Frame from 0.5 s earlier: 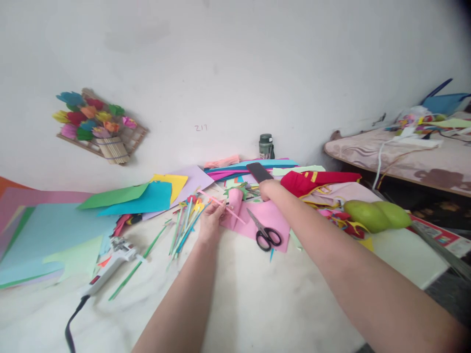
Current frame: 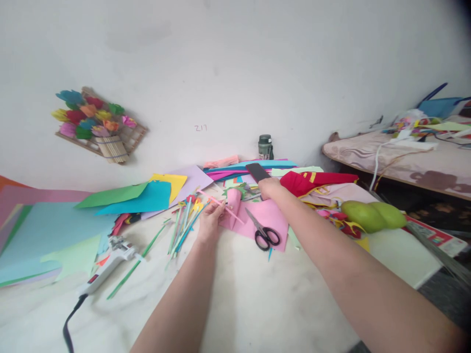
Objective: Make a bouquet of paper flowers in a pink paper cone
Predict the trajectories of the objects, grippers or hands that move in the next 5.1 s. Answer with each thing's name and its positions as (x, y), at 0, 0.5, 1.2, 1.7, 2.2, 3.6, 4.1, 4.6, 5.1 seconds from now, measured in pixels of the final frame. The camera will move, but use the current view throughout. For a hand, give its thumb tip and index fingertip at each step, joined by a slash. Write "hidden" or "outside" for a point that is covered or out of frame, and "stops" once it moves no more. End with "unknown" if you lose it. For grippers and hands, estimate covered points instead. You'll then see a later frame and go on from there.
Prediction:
pink stem with pale paper flower: (223, 207) (223, 207) (223, 207) (199, 201) (173, 207) (162, 215) (166, 213) stops
blue-handled scissors: hidden hidden (278, 162) (256, 164) hidden (216, 221) (215, 223) (214, 229) (216, 229)
pink paper sheet: (263, 219) (266, 222) (272, 227) stops
left hand: (227, 203)/(226, 204) (227, 203)/(226, 204) (227, 204)/(226, 206) (208, 198)/(206, 200) (185, 201)/(184, 203) (176, 201)/(173, 207) (174, 203)/(171, 209) (181, 199)/(180, 207) (188, 202)/(188, 207)

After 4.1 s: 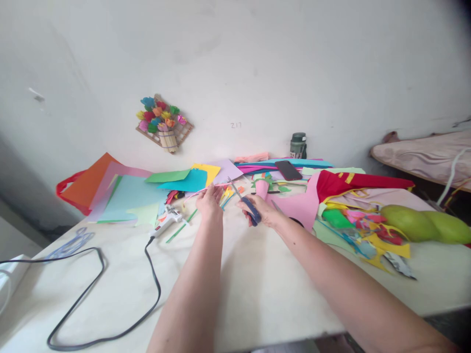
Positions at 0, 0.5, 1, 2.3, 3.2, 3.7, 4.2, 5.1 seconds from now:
pink stem with pale paper flower: (208, 189) (208, 191) (209, 191) (207, 192) (207, 196) stops
blue-handled scissors: (245, 202) (243, 208) (245, 207) (247, 208) (250, 208) (250, 209) (251, 206) (255, 206)
left hand: (213, 183)/(211, 187) (219, 180)/(217, 187) (224, 183)/(224, 188) (229, 184)/(229, 188) (237, 188)/(234, 194) (233, 187)/(229, 194) (237, 189)/(233, 196) (238, 187)/(234, 197)
right hand: (233, 205)/(241, 205) (231, 212)/(239, 210) (232, 206)/(242, 208) (236, 213)/(243, 210) (239, 211)/(246, 210) (239, 213)/(246, 213) (237, 202)/(244, 210) (247, 209)/(249, 210)

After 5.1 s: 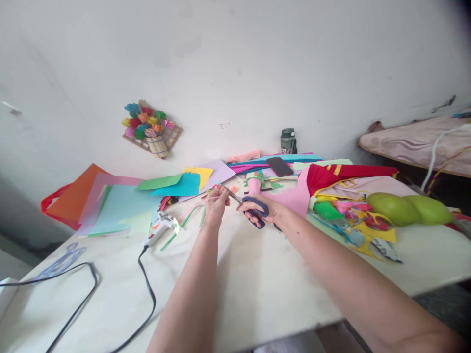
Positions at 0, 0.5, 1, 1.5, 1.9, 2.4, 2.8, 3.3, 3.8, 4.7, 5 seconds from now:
pink stem with pale paper flower: (197, 203) (196, 208) (200, 210) (200, 211) (206, 215) (209, 215) (207, 215) stops
right hand: (239, 210)/(241, 211) (236, 205)/(239, 211) (240, 209)/(243, 210) (236, 210)/(243, 211) (239, 203)/(241, 211) (240, 208)/(241, 212) (239, 209)/(241, 211) (237, 206)/(239, 212) (238, 212)/(242, 212) (230, 209)/(238, 215) (230, 211)/(241, 213)

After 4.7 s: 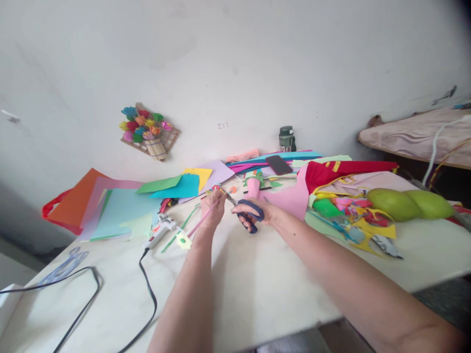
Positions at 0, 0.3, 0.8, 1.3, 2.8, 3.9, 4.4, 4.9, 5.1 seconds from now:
pink stem with pale paper flower: (202, 219) (203, 218) (199, 206) (205, 204) (201, 206) (202, 211) (213, 216) (204, 210) (207, 210)
blue-handled scissors: (243, 210) (243, 208) (244, 200) (272, 185) (246, 206) (251, 205) (254, 206) (267, 196) (270, 193)
left hand: (226, 194)/(223, 202) (228, 194)/(226, 202) (224, 192)/(224, 201) (233, 195)/(230, 203) (229, 192)/(225, 198) (231, 198)/(230, 204) (232, 202)/(233, 204) (230, 200)/(230, 205) (234, 201)/(233, 209)
right hand: (228, 210)/(237, 215) (229, 211)/(240, 213) (237, 192)/(238, 202) (266, 185)/(274, 184) (234, 207)/(244, 211) (238, 202)/(250, 212) (239, 205)/(250, 212) (250, 197)/(260, 201) (266, 191)/(273, 193)

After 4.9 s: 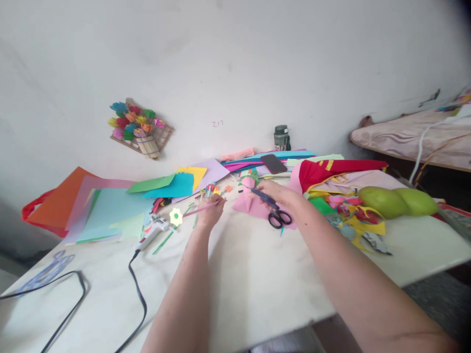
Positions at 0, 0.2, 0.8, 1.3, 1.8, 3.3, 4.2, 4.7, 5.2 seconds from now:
pink stem with pale paper flower: (197, 210) (200, 210) (203, 209) (204, 209) (209, 207) (217, 193) (213, 190) stops
blue-handled scissors: (261, 195) (264, 192) (280, 192) (287, 194) (295, 194) stops
left hand: (224, 199)/(224, 205) (229, 200)/(227, 208) (236, 202)/(230, 209) (239, 202)/(233, 208) (243, 204)/(238, 207) (234, 197)/(233, 204) (231, 195)/(228, 203) stops
right hand: (244, 196)/(255, 200) (260, 190)/(267, 191) (281, 192)/(286, 188) (287, 191)/(293, 187) (238, 197)/(239, 203) (231, 206)/(240, 214) (230, 204)/(233, 213) (229, 202)/(230, 209) (230, 200)/(227, 206)

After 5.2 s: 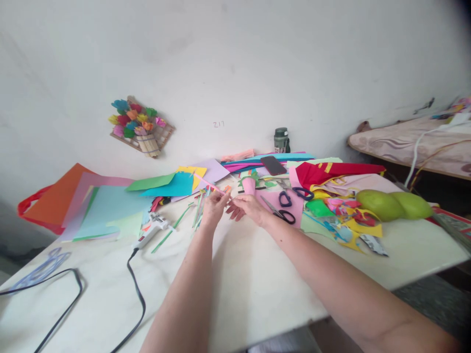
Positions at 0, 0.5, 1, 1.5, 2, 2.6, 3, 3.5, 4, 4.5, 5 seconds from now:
pink stem with pale paper flower: (213, 187) (215, 189) (214, 186) (215, 185) (216, 186) (216, 188) (215, 188) (217, 190) (218, 187) (224, 189) (223, 184)
right hand: (230, 200)/(227, 206) (230, 200)/(228, 206) (233, 197)/(230, 203) (234, 201)/(232, 202) (233, 202)/(237, 204) (233, 197)/(236, 201) (232, 198)/(237, 201) (226, 199)/(230, 205) (225, 205)/(229, 213) stops

